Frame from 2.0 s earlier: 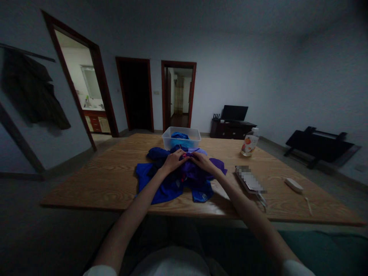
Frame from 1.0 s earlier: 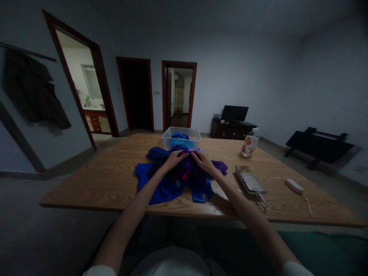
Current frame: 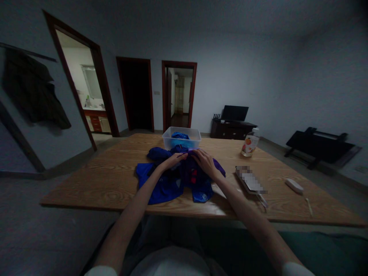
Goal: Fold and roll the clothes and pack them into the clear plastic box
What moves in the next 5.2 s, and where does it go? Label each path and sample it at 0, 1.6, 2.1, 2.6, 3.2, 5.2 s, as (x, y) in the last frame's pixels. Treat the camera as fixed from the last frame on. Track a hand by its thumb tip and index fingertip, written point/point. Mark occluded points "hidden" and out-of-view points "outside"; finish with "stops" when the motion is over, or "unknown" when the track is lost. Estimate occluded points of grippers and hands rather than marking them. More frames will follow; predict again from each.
purple garment with pink stripes: (194, 169) (195, 170) (190, 173) (188, 173) (186, 173) (178, 174)
left hand: (187, 154)/(187, 159) (187, 156)/(190, 158) (188, 157)/(188, 159) (184, 155)/(189, 158) (188, 160)/(190, 162) (185, 164)/(186, 170)
right hand: (194, 157)/(191, 152) (191, 158)/(189, 152) (192, 155)/(190, 153) (192, 158)/(190, 152) (192, 158)/(190, 157) (189, 167)/(189, 169)

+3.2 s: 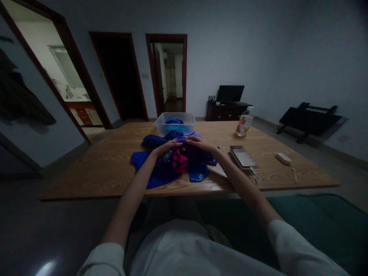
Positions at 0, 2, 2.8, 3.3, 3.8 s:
purple garment with pink stripes: (181, 156) (173, 158) (177, 149) stops
left hand: (182, 144)/(185, 145) (179, 148)/(181, 154) (178, 147)/(179, 152) (180, 150)/(182, 152) (177, 145)/(179, 149)
right hand: (187, 141)/(185, 141) (184, 151)/(184, 152) (188, 142)/(184, 137) (184, 146)/(184, 146) (185, 142)/(183, 136)

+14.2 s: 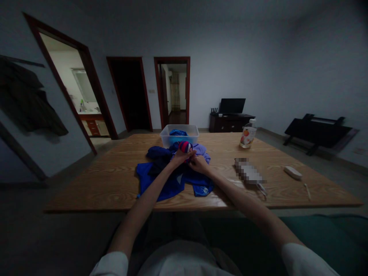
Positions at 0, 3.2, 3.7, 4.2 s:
purple garment with pink stripes: (184, 150) hidden hidden (176, 167)

